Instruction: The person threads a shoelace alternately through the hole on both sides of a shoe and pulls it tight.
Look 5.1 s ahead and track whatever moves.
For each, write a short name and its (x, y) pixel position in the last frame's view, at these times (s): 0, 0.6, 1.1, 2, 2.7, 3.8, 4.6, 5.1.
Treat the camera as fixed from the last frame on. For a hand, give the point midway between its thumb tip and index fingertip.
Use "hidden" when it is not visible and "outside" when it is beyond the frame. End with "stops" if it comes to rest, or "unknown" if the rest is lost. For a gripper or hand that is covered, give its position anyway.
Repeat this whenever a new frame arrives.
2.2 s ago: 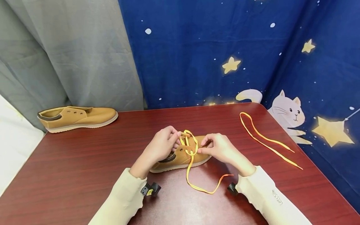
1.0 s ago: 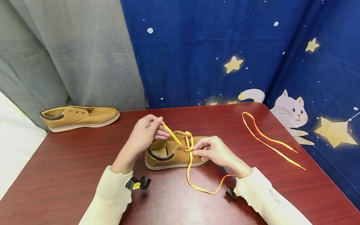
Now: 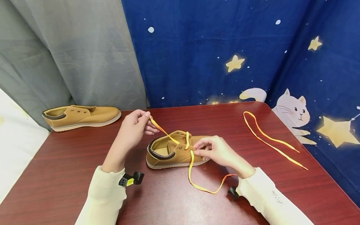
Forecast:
left hand: (147, 115) (149, 120) (153, 123) (152, 125) (176, 131) (177, 132) (172, 135) (178, 139)
right hand: (192, 152) (222, 167) (225, 177) (222, 179) (197, 150) (181, 124) (179, 130) (180, 130)

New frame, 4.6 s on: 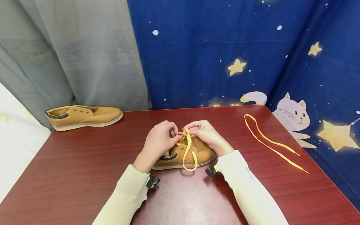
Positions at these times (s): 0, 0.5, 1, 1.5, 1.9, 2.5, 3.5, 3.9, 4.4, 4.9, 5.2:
yellow-orange shoelace: (188, 143) (189, 143) (189, 143) (190, 143) (189, 143) (184, 140) (184, 138) (183, 139) (181, 142) stops
left hand: (175, 136) (180, 141) (178, 140) (173, 141) (167, 141) (157, 145) (138, 168) (134, 173) (158, 157) (166, 156) (169, 163)

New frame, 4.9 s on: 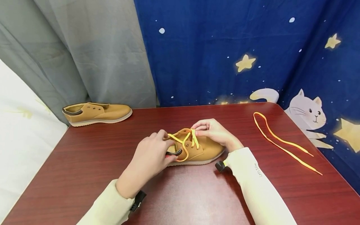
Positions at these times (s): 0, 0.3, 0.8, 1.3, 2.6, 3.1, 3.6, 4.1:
yellow-orange shoelace: (186, 141) (186, 141) (185, 141) (185, 141) (192, 136) stops
left hand: (171, 152) (173, 159) (176, 173) (182, 177) (181, 137) (184, 139) (184, 140) (183, 142)
right hand: (190, 132) (190, 132) (190, 133) (190, 133) (188, 149) stops

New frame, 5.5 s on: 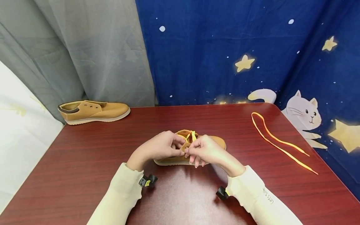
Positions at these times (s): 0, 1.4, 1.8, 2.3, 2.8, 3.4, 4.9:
yellow-orange shoelace: (191, 137) (187, 146) (187, 146) (186, 145) (187, 144) stops
left hand: (182, 152) (179, 144) (159, 132) (164, 136) (168, 132) (168, 119) (179, 141)
right hand: (183, 155) (163, 196) (165, 191) (171, 181) (190, 132) (185, 132) (185, 129)

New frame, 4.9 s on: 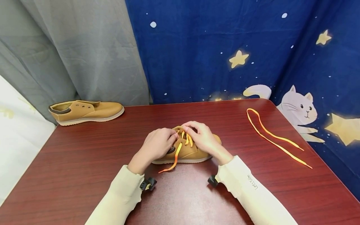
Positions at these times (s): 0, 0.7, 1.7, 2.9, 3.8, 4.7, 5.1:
yellow-orange shoelace: (183, 141) (183, 141) (182, 140) (181, 138) (198, 108) stops
left hand: (173, 140) (173, 139) (169, 133) (168, 134) (164, 132) (163, 146) (168, 144)
right hand: (179, 128) (179, 128) (175, 126) (177, 103) (191, 127) (193, 151) (198, 146)

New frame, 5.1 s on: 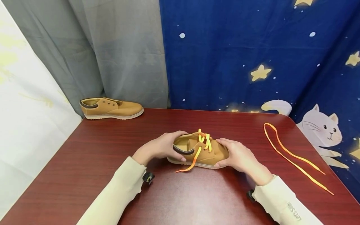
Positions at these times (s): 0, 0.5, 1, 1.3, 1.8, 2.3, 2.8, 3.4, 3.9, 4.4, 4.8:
tan leather shoe: (200, 153) (207, 141) (212, 131) (214, 127) (215, 124) stops
tan leather shoe: (111, 109) (111, 109) (111, 109) (111, 109) (111, 109) (111, 109) (111, 109) (112, 110) (120, 113) (134, 118) (142, 124)
left hand: (184, 148) (193, 135) (198, 125) (200, 121) (195, 120) (172, 116) (130, 113) (126, 112) (130, 120) (143, 129) (153, 138)
right hand: (213, 153) (219, 142) (222, 132) (224, 127) (225, 125) (223, 122) (210, 115) (172, 132) (166, 132) (162, 126) (165, 127)

